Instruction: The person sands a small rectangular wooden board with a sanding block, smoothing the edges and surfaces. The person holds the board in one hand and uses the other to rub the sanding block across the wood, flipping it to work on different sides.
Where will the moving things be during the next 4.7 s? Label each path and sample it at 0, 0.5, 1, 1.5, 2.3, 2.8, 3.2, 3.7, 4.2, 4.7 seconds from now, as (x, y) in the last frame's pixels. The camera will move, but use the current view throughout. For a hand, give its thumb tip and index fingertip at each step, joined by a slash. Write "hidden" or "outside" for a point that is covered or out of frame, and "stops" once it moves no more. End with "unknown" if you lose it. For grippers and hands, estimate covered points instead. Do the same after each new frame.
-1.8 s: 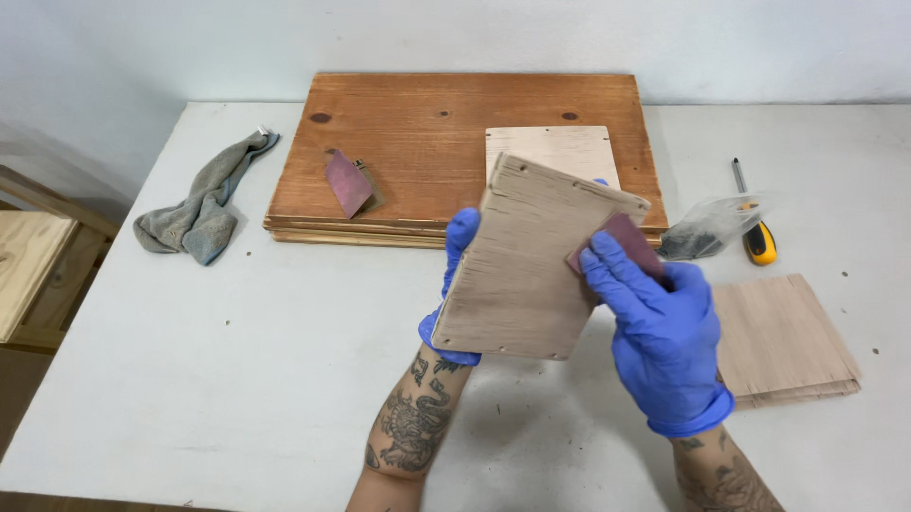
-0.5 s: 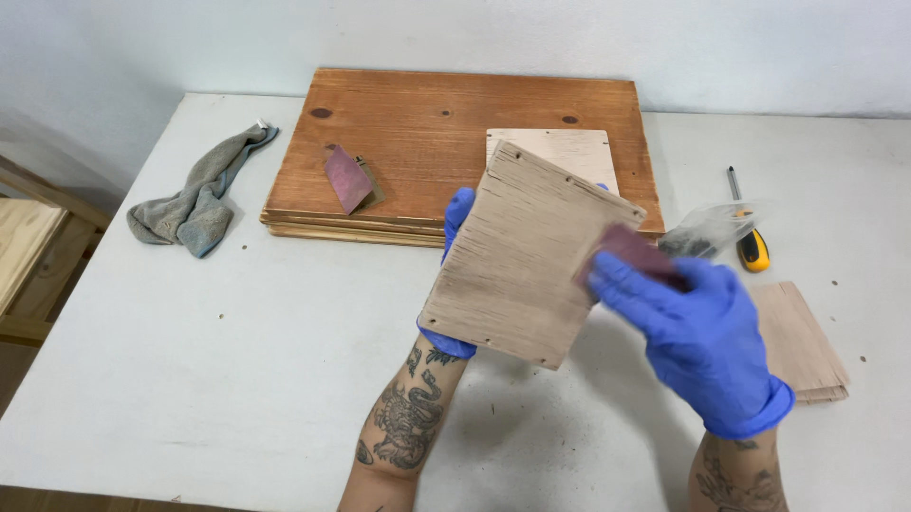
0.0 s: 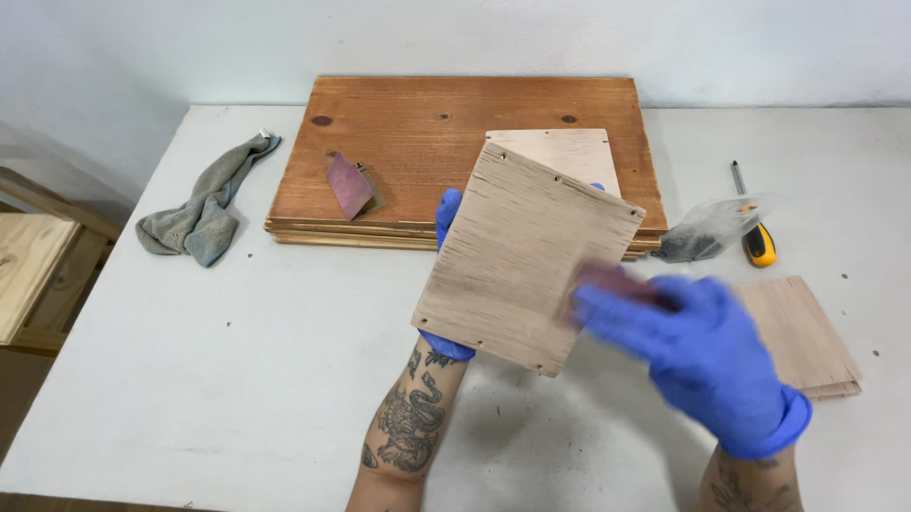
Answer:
small plywood board with holes: (524, 259) (526, 255) (527, 258) (521, 249) (542, 256) (548, 272) (563, 281) (572, 282) (555, 268) (537, 263)
maroon folded sandpaper: (612, 290) (592, 318) (644, 251) (588, 334) (631, 249) (640, 258) (630, 250) (573, 299) (560, 284) (545, 291)
left hand: (433, 267)/(494, 197) (447, 202)/(501, 229) (459, 198)/(544, 201) (456, 194)/(581, 221) (470, 206)/(592, 203) (460, 285)/(580, 201) (520, 301)/(572, 214) (539, 331)/(584, 300) (466, 265)/(582, 227) (460, 262)/(590, 242)
right hand: (658, 332)/(578, 319) (656, 342)/(573, 325) (659, 308)/(593, 288) (650, 358)/(573, 344) (665, 311)/(594, 264) (648, 319)/(592, 268) (602, 324)/(565, 287) (606, 346)/(562, 301) (584, 343)/(537, 304) (571, 359)/(531, 313)

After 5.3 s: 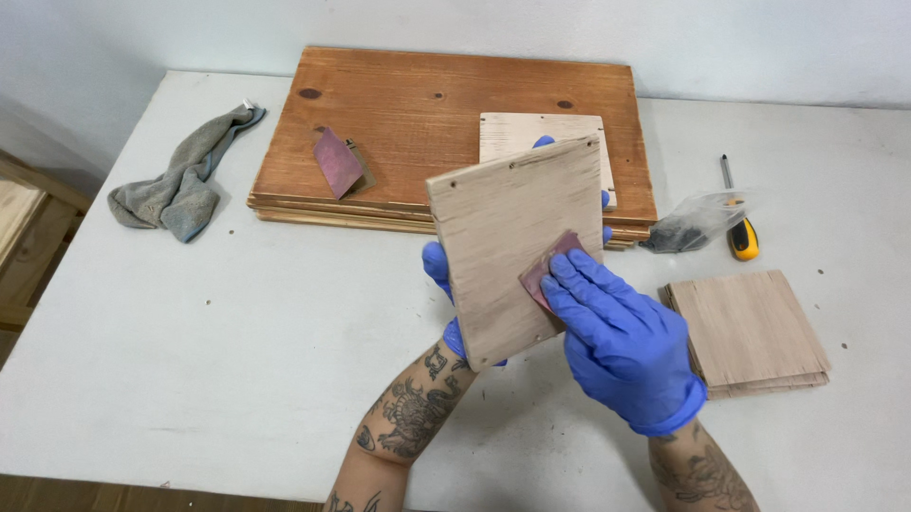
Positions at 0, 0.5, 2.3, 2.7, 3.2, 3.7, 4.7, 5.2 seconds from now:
small plywood board with holes: (524, 250) (549, 249) (579, 288) (566, 267) (543, 254) (526, 245) (613, 242) (591, 233)
maroon folded sandpaper: (552, 270) (489, 332) (647, 218) (552, 274) (590, 244) (618, 232) (732, 240) (712, 219)
left hand: (438, 256)/(564, 245) (474, 225)/(610, 244) (550, 216)/(633, 258) (522, 191)/(630, 198) (479, 181)/(614, 183) (446, 177)/(586, 181) (583, 251)/(569, 212) (574, 255)/(606, 227)
right hand: (573, 326)/(532, 293) (527, 376)/(487, 338) (649, 284)/(602, 255) (609, 325)/(536, 300) (629, 293)/(570, 271) (645, 282)/(605, 257) (739, 278)/(761, 226) (719, 278)/(726, 232)

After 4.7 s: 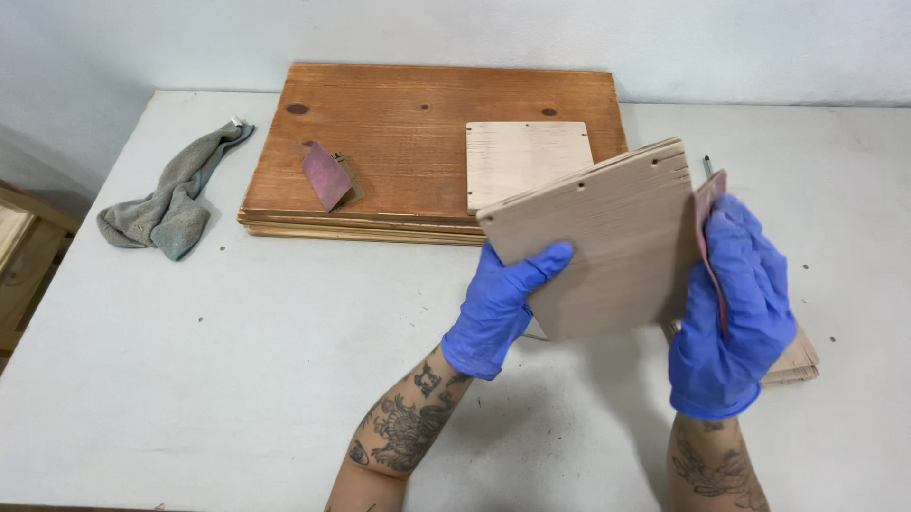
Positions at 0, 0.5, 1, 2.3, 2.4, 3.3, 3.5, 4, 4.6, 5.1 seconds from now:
small plywood board with holes: (598, 242) (574, 233) (571, 244) (557, 220) (549, 214) (536, 218) (544, 225) (575, 255) (555, 233) (573, 252)
maroon folded sandpaper: (709, 235) (689, 216) (678, 208) (632, 269) (599, 303) (660, 275) (662, 286) (729, 263) (670, 263) (752, 241)
left hand: (568, 252)/(554, 214) (558, 255)/(587, 227) (572, 275)/(595, 241) (555, 248)/(594, 223) (548, 242)/(587, 218) (551, 256)/(589, 246) (556, 269)/(591, 258) (569, 282)/(607, 275) (575, 278)/(609, 270) (587, 297)/(619, 294)
right hand: (718, 271)/(736, 221) (699, 273)/(702, 228) (670, 281)/(649, 242) (605, 307)/(601, 274) (580, 338)/(568, 305) (620, 299)/(623, 282) (605, 302)/(630, 300) (674, 289)/(695, 274) (632, 316)/(622, 298) (681, 290)/(697, 253)

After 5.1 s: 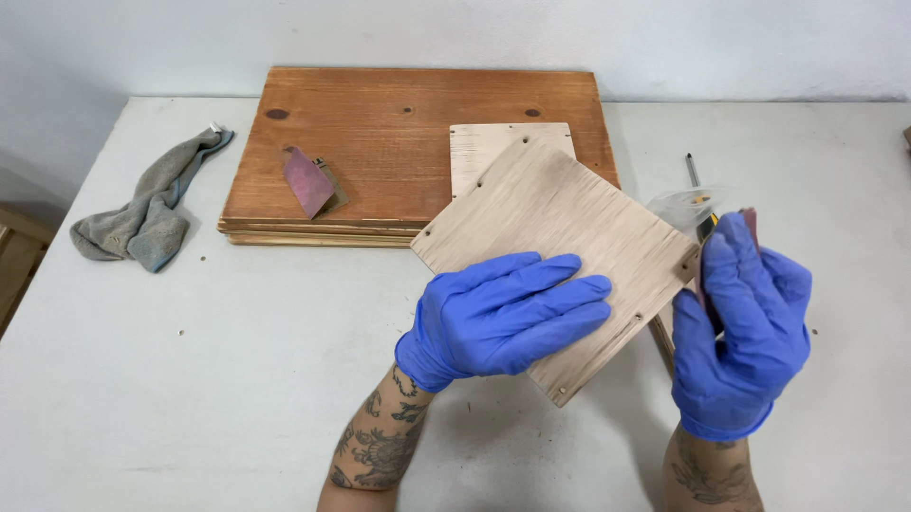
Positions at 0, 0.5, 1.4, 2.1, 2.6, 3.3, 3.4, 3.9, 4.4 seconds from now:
small plywood board with holes: (555, 265) (583, 281) (609, 263) (621, 273) (617, 268) (623, 265) (615, 271) (621, 283) (623, 289)
maroon folded sandpaper: (732, 249) (704, 262) (657, 253) (658, 258) (661, 241) (614, 303) (644, 270) (718, 243) (666, 294)
left hand: (570, 310)/(602, 307) (566, 306)/(607, 290) (577, 303)/(587, 251) (594, 310)/(600, 259) (594, 307)/(601, 257) (580, 310)/(598, 267) (578, 322)/(598, 273) (594, 324)/(600, 274) (587, 324)/(591, 273)
right hand: (664, 298)/(679, 261) (673, 300)/(698, 263) (628, 307)/(645, 266) (625, 295)/(649, 247) (628, 306)/(648, 261) (601, 361)/(599, 315) (610, 349)/(608, 308) (655, 308)/(678, 272) (630, 314)/(645, 286)

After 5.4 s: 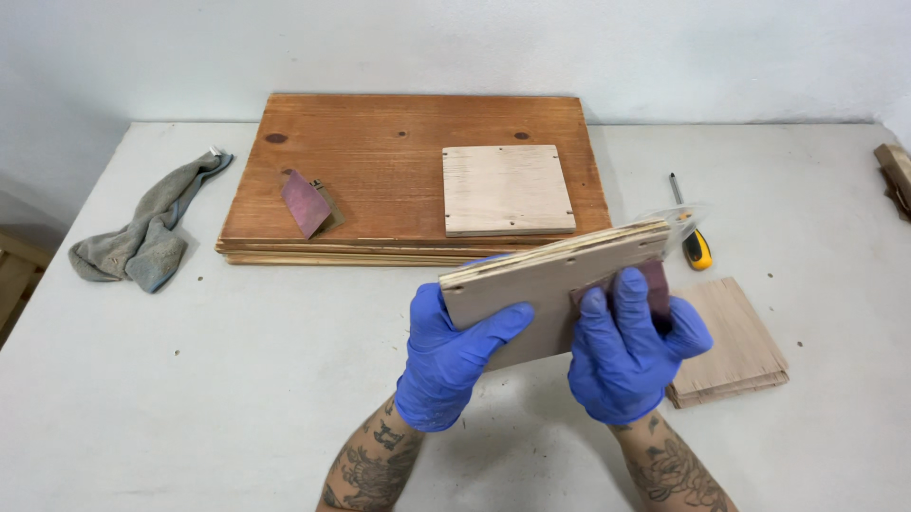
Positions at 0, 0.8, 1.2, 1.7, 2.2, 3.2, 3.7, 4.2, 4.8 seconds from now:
small plywood board with holes: (555, 294) (553, 286) (565, 269) (554, 266) (555, 264) (556, 273) (558, 276) (523, 239) (558, 223)
maroon folded sandpaper: (633, 292) (675, 241) (567, 335) (573, 329) (569, 324) (611, 271) (607, 282) (714, 242) (647, 260)
left hand: (530, 310)/(505, 269) (534, 316)/(574, 292) (552, 315)/(575, 279) (535, 309)/(562, 274) (546, 301)/(569, 273) (553, 310)/(569, 272) (546, 307)/(572, 280) (493, 261)/(459, 236) (465, 238)/(484, 210)
right hand: (610, 318)/(611, 285) (648, 305)/(663, 249) (558, 377)/(555, 351) (563, 372)/(560, 340) (557, 373)/(550, 339) (592, 326)/(612, 273) (601, 333)/(612, 287) (735, 256)/(763, 205) (680, 277)/(701, 220)

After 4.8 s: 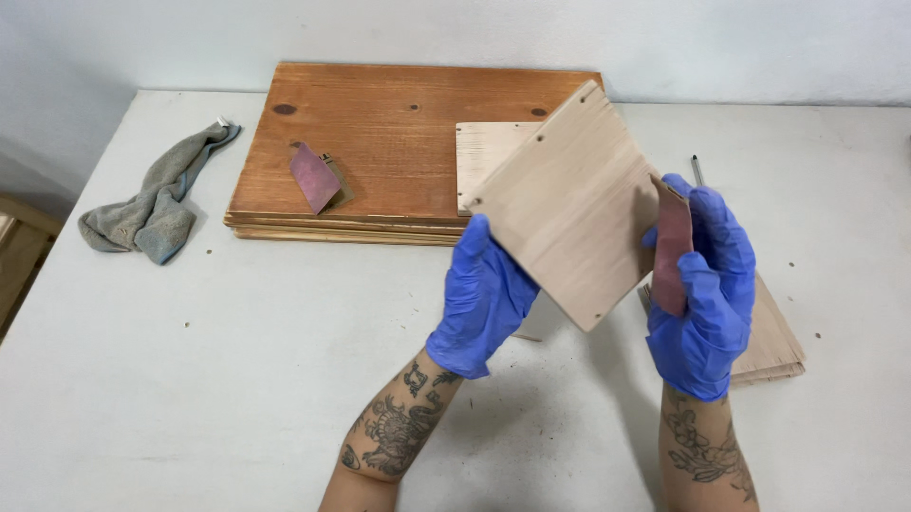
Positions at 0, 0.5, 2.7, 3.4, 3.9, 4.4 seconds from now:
small plywood board with holes: (578, 203) (600, 271) (607, 235) (563, 235) (537, 205) (545, 208)
maroon folded sandpaper: (670, 245) (683, 242) (622, 250) (695, 213) (639, 212) (691, 201)
left hand: (480, 217)/(498, 188) (580, 274)/(578, 246) (568, 274)/(596, 239) (545, 275)/(586, 257) (531, 246)/(564, 231) (528, 256)/(569, 239)
right hand: (705, 264)/(731, 203) (697, 276)/(696, 215) (652, 272)/(650, 250) (688, 233)/(684, 214) (666, 247)/(634, 208) (650, 237)/(658, 207)

